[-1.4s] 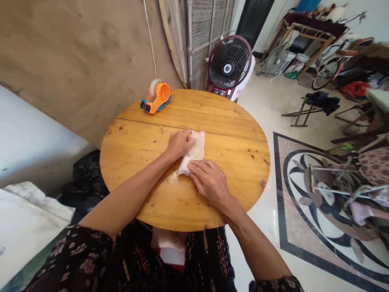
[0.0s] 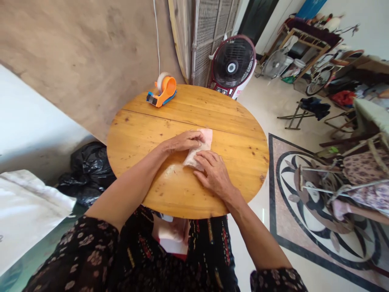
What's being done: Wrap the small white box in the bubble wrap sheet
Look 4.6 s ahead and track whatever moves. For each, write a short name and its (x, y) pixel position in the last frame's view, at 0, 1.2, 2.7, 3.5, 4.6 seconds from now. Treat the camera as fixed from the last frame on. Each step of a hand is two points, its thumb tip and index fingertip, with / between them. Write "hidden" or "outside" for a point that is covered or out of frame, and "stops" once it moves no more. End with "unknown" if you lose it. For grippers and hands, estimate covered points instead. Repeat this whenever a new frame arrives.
small white box: (195, 157) (197, 152) (200, 144) (197, 154) (197, 153)
left hand: (199, 145)/(204, 146) (196, 142)/(202, 146) (199, 132)/(193, 142) (191, 150)/(194, 153) (192, 150)/(194, 153)
right hand: (196, 170)/(193, 159) (201, 154)/(198, 152) (202, 141)/(207, 139) (217, 139)/(216, 139) (206, 138)/(205, 138)

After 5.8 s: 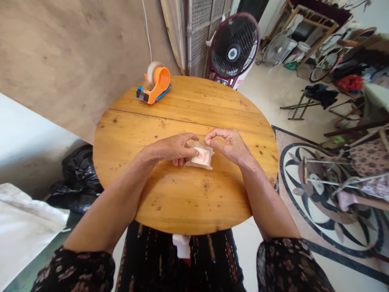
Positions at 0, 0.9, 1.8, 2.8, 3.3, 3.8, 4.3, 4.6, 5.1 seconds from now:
left hand: (197, 157)/(201, 144) (198, 154)/(200, 150) (199, 154)/(200, 149) (201, 152)/(198, 148) (197, 162)/(200, 147) (196, 166)/(199, 155) (197, 167)/(201, 155) (197, 165)/(201, 153) (202, 152)/(197, 154)
right hand: (206, 141)/(207, 145) (207, 153)/(205, 160) (214, 140)/(216, 144) (207, 162)/(204, 138) (205, 166)/(203, 146) (206, 165)/(202, 145) (208, 169)/(210, 160) (207, 166)/(213, 161) (207, 165)/(212, 161)

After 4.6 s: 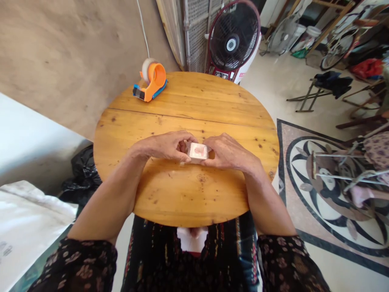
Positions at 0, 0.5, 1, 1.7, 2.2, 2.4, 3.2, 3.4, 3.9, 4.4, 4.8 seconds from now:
small white box: (198, 152) (197, 153) (198, 152) (198, 153) (198, 143) (199, 143) (199, 142) (199, 143) (199, 146) (197, 147) (196, 147)
pinkish bubble wrap sheet: (198, 152) (197, 155) (197, 154) (197, 154) (198, 145) (198, 144) (197, 144) (198, 144) (198, 148) (195, 149) (195, 149)
left hand: (191, 159)/(197, 147) (196, 146)/(192, 149) (193, 134)/(190, 140) (189, 164)/(197, 152) (191, 152)/(198, 136) (193, 140)/(196, 137) (193, 134)/(193, 139) (196, 134)/(194, 139) (197, 134)/(190, 142) (199, 136)/(188, 145) (193, 130)/(188, 140)
right hand: (203, 160)/(208, 155) (202, 159)/(207, 155) (207, 165)/(204, 143) (203, 165)/(204, 152) (202, 156)/(202, 141) (200, 155)/(199, 134) (199, 153)/(197, 129) (199, 155)/(198, 129) (199, 160)/(198, 129) (199, 158)/(193, 132) (199, 157)/(194, 128)

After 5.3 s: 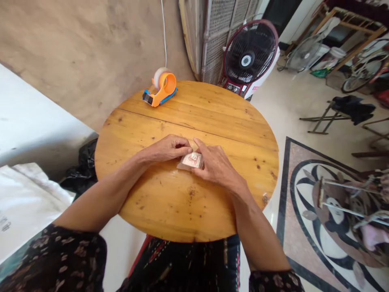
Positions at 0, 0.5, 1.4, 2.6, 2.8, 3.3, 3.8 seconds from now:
left hand: (193, 150)/(186, 156) (187, 139)/(184, 144) (184, 136)/(184, 138) (184, 130)/(182, 132) (179, 129)/(180, 130) (178, 130)/(178, 132) (179, 132)/(183, 136)
right hand: (194, 167)/(191, 139) (227, 156)/(223, 141) (230, 180)/(228, 169) stops

